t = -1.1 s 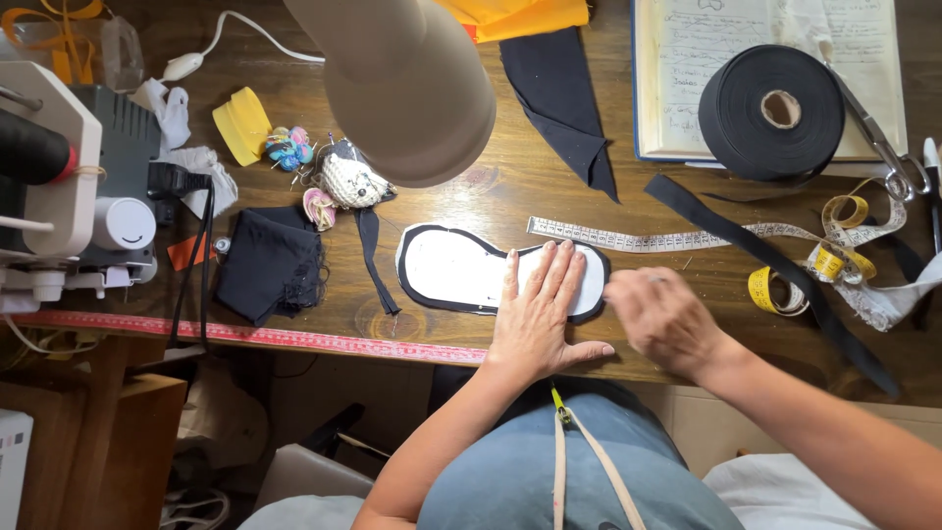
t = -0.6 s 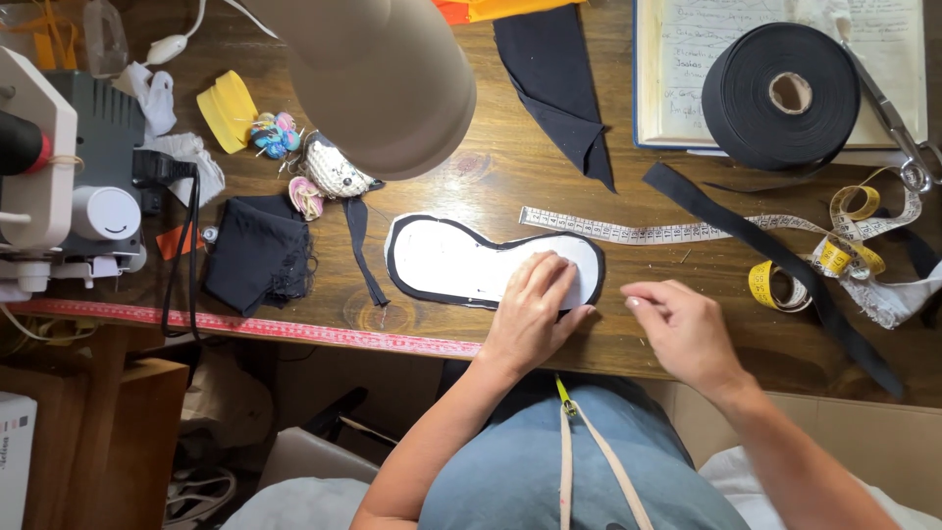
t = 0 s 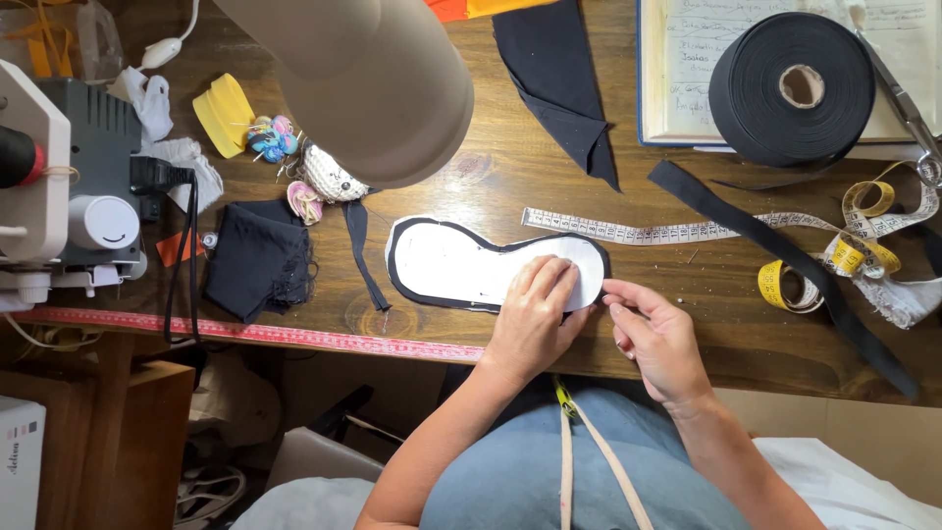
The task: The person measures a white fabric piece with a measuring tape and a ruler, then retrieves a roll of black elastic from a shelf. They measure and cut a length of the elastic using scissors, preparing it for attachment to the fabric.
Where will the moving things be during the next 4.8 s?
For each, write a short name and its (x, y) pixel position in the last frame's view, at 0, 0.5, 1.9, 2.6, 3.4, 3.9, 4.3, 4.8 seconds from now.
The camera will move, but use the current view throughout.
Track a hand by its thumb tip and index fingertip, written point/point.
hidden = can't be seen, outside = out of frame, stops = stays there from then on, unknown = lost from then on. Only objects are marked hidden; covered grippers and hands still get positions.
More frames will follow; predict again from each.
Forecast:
black elastic strip: (795, 259) (795, 259) (653, 271) (661, 334) (700, 304) (620, 296) (626, 300) (618, 311)
left hand: (587, 304)/(576, 266) (594, 322)/(586, 277) (645, 289)/(649, 292) (620, 284)/(625, 289) (637, 355)/(639, 360) (603, 318)/(623, 319) (604, 312)/(594, 316) (566, 310)/(561, 298)
right hand: (614, 308)/(609, 283) (715, 263)/(728, 250) (673, 312)/(667, 294) (723, 409)/(715, 348) (810, 284)/(807, 251) (628, 325)/(639, 284) (648, 352)/(651, 300) (683, 374)/(683, 347)

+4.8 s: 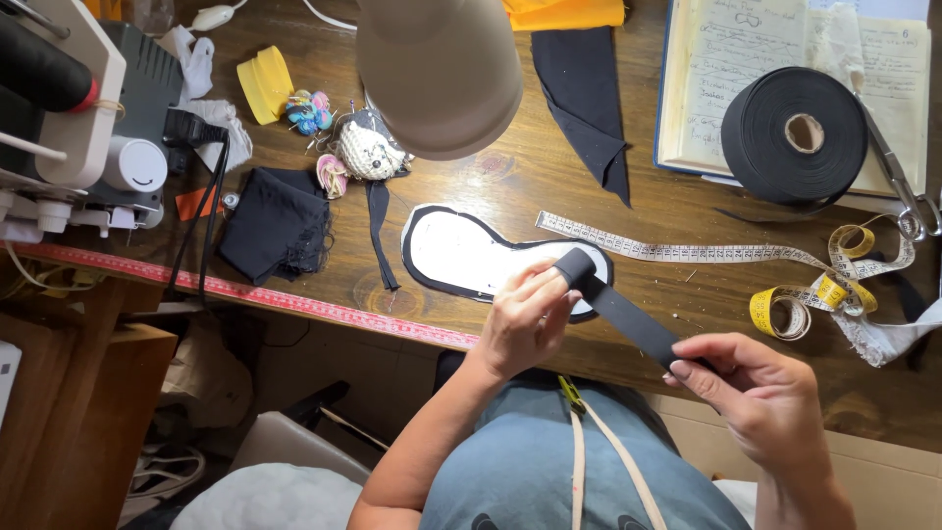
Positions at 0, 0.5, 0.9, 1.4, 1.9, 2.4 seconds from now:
black elastic strip: (621, 312) (615, 330) (617, 323) (599, 324) (618, 329) (638, 343)
left hand: (577, 299)/(572, 288) (565, 346)/(549, 341) (560, 344)/(552, 349) (554, 337)/(548, 338) (580, 349)/(593, 342) (606, 371)/(606, 336)
right hand: (677, 375)/(679, 350) (706, 355)/(700, 318) (689, 302)/(680, 304) (658, 303)/(670, 277) (602, 358)/(603, 320) (634, 362)/(624, 336)

